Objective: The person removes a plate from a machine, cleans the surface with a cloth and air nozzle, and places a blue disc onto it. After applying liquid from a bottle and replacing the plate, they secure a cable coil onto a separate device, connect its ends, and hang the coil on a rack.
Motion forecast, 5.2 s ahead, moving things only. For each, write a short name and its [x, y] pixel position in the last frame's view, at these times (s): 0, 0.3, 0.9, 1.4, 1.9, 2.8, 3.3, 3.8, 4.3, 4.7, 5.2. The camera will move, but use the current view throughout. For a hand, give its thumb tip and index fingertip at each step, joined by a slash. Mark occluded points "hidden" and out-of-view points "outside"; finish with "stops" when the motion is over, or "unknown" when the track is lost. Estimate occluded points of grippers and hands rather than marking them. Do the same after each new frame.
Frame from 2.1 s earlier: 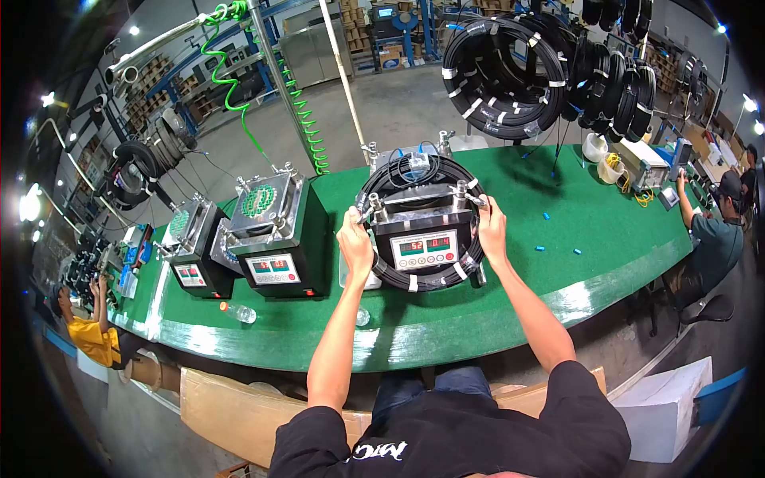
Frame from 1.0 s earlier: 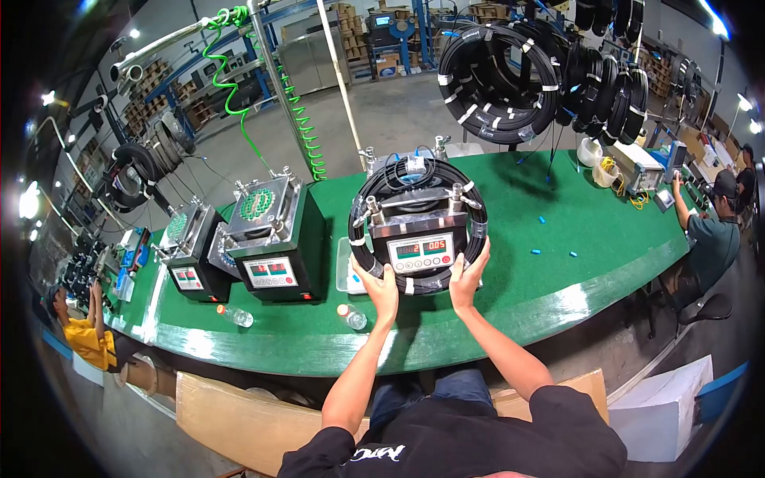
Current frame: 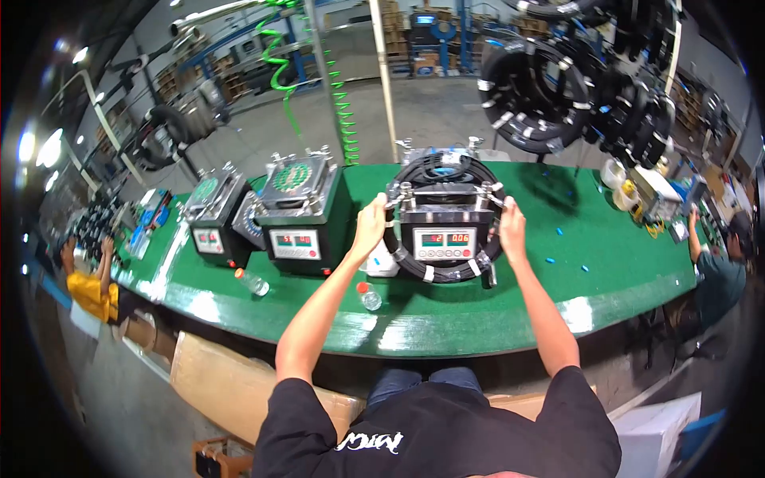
square metal plate with green connectors: [204, 191] [204, 191] [204, 191] [204, 191] [203, 190] [201, 188] [191, 180] [191, 168] stops
air nozzle with cloth on green coiled hose: [306, 149] hidden hidden hidden hidden hidden hidden hidden hidden [316, 154] [234, 140]
left hand: [381, 197]/[386, 205] [315, 201]/[324, 197] [183, 199]/[189, 198] [166, 195]/[171, 196] [191, 192]/[194, 187] [181, 198]/[188, 190] [184, 194]/[187, 182] [186, 183]/[181, 191] [180, 182]/[175, 176] [184, 190]/[185, 179] [184, 190]/[183, 179]
right hand: [509, 199]/[500, 205] [514, 165]/[502, 177] [361, 98]/[358, 99] [232, 164]/[234, 163] [207, 182]/[216, 178] [219, 185]/[224, 189] [197, 166]/[198, 170] [216, 160]/[224, 156] [312, 136]/[318, 126] [321, 161]/[333, 150] [247, 129]/[255, 130]

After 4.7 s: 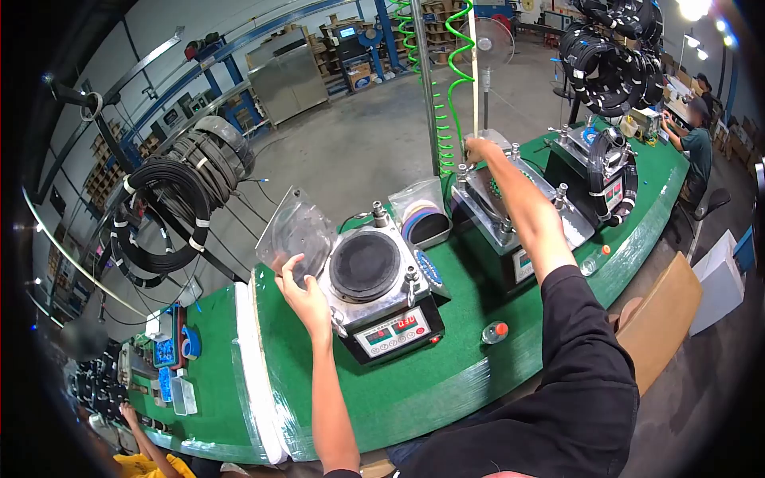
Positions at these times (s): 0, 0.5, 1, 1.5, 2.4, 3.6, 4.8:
square metal plate with green connectors: [295, 234] [292, 237] [289, 241] [290, 244] [290, 246] [282, 247] [289, 244]
air nozzle with cloth on green coiled hose: [467, 161] [441, 149] [484, 301] [389, 265] [362, 266] [409, 245] [437, 207]
dark round polishing disc: [365, 263] [365, 263] [365, 263] [365, 263] [365, 263] [330, 229] [368, 258]
left hand: [308, 279]/[302, 260] [308, 280]/[301, 261] [307, 280]/[295, 267] [307, 288]/[290, 275] [301, 291]/[282, 283] [322, 261]/[325, 240] [330, 263]/[333, 257]
right hand: [469, 168]/[466, 155] [423, 137]/[436, 136] [460, 285]/[464, 240] [379, 237]/[383, 210] [352, 242]/[359, 232] [403, 229]/[408, 215] [426, 184]/[437, 176]

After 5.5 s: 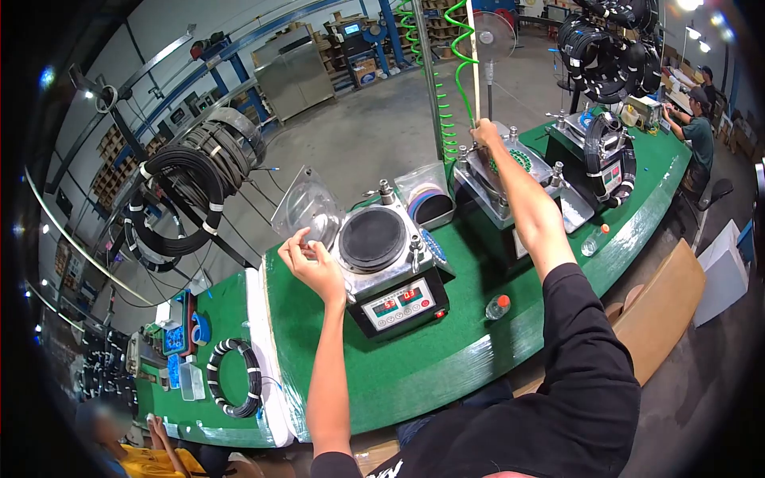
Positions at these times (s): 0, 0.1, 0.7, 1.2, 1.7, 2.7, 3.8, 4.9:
square metal plate with green connectors: [307, 208] [306, 210] [310, 215] [306, 213] [302, 215] [302, 215] [306, 214] [346, 214]
small clear bottle with orange cap: [497, 308] [497, 308] [497, 308] [492, 302] [399, 230] [359, 240] [499, 313] [496, 315]
left hand: [312, 246]/[307, 230] [313, 245]/[307, 230] [311, 252]/[295, 233] [316, 250]/[302, 232] [318, 252]/[305, 236] [319, 253]/[307, 237] [313, 252]/[291, 245] [339, 258]/[304, 217]
right hand: [468, 131]/[472, 126] [471, 129]/[473, 123] [518, 236]/[502, 229] [487, 306]/[489, 286] [424, 221]/[403, 203] [374, 243]/[366, 240] [491, 322]/[502, 300] [370, 203]/[371, 185]

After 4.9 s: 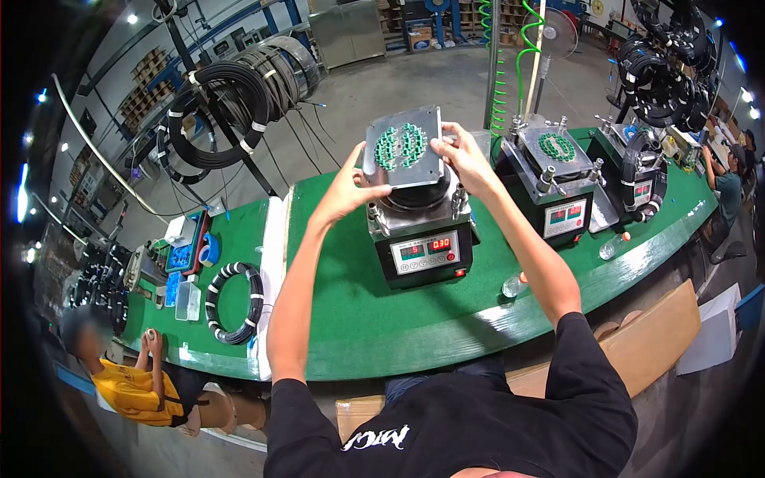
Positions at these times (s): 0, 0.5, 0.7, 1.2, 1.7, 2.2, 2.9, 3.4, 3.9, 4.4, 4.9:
square metal plate with green connectors: [402, 148] [407, 165] [407, 169] stops
left hand: [386, 188]/[357, 145] [379, 181]/[367, 164] [381, 184]/[351, 158] [378, 188]/[362, 161] [394, 218]/[375, 184] [390, 203]/[385, 179] [385, 158]/[384, 141] [384, 158]/[385, 136] [392, 216]/[394, 180] [399, 222]/[402, 184] [469, 189]/[474, 168]
right hand: [430, 142]/[432, 127] [441, 163]/[440, 139] [440, 167]/[441, 144] [443, 175]/[443, 149] [438, 207]/[437, 175] [431, 194]/[436, 176] [419, 155]/[417, 139] [422, 155]/[418, 130] [441, 213]/[426, 176] [444, 216]/[434, 182] [545, 187]/[536, 168]

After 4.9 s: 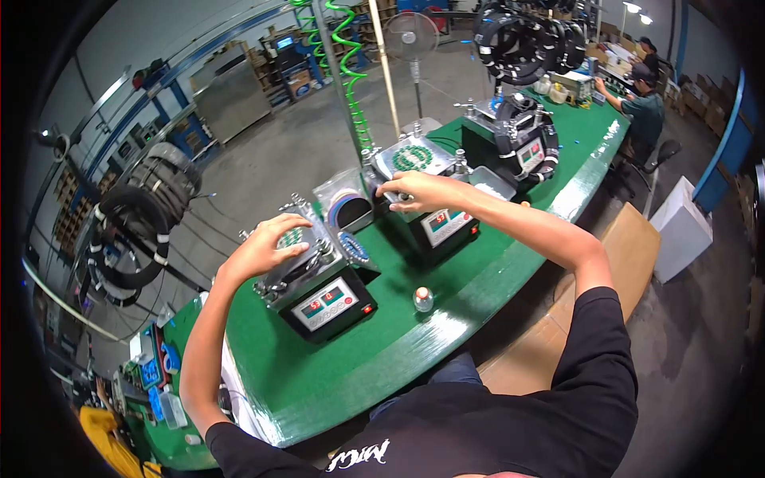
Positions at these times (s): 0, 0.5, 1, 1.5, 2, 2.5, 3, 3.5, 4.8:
left hand: [308, 249]/[310, 227] [413, 196]/[420, 175] [508, 134]/[503, 117] [508, 122]/[489, 120] [496, 130]/[494, 137] [508, 142]/[497, 141] [528, 166]/[512, 164] [527, 165]/[510, 165] [513, 127]/[501, 119]
right hand: [393, 210]/[380, 195] [491, 181]/[481, 169] [551, 127]/[546, 123] [540, 108]/[532, 123] [545, 107]/[542, 123] [547, 110]/[539, 111] [553, 142]/[556, 131] [550, 106]/[544, 101] [525, 87]/[517, 93]

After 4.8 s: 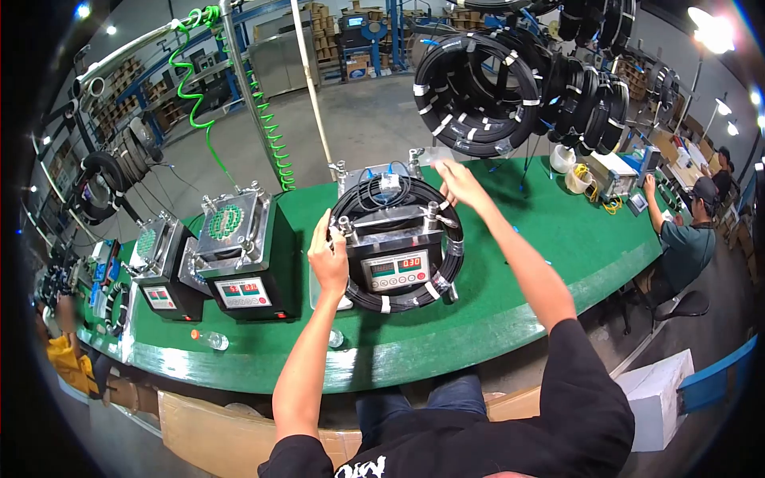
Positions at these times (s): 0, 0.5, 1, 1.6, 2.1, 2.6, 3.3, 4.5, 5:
left hand: [336, 231]/[328, 212] [337, 231]/[327, 214] [334, 232]/[326, 215] [336, 232]/[327, 215] [321, 214]/[328, 218] [330, 169]/[335, 169] [331, 162]/[336, 166] [339, 240]/[332, 220] [341, 243]/[325, 244]
right hand: [438, 164]/[432, 168] [408, 149]/[418, 157] [418, 147]/[417, 143] [389, 157]/[382, 148] [442, 204]/[444, 191] [447, 212]/[446, 195] [449, 213]/[447, 195] [448, 231]/[459, 208] [448, 264]/[465, 245]

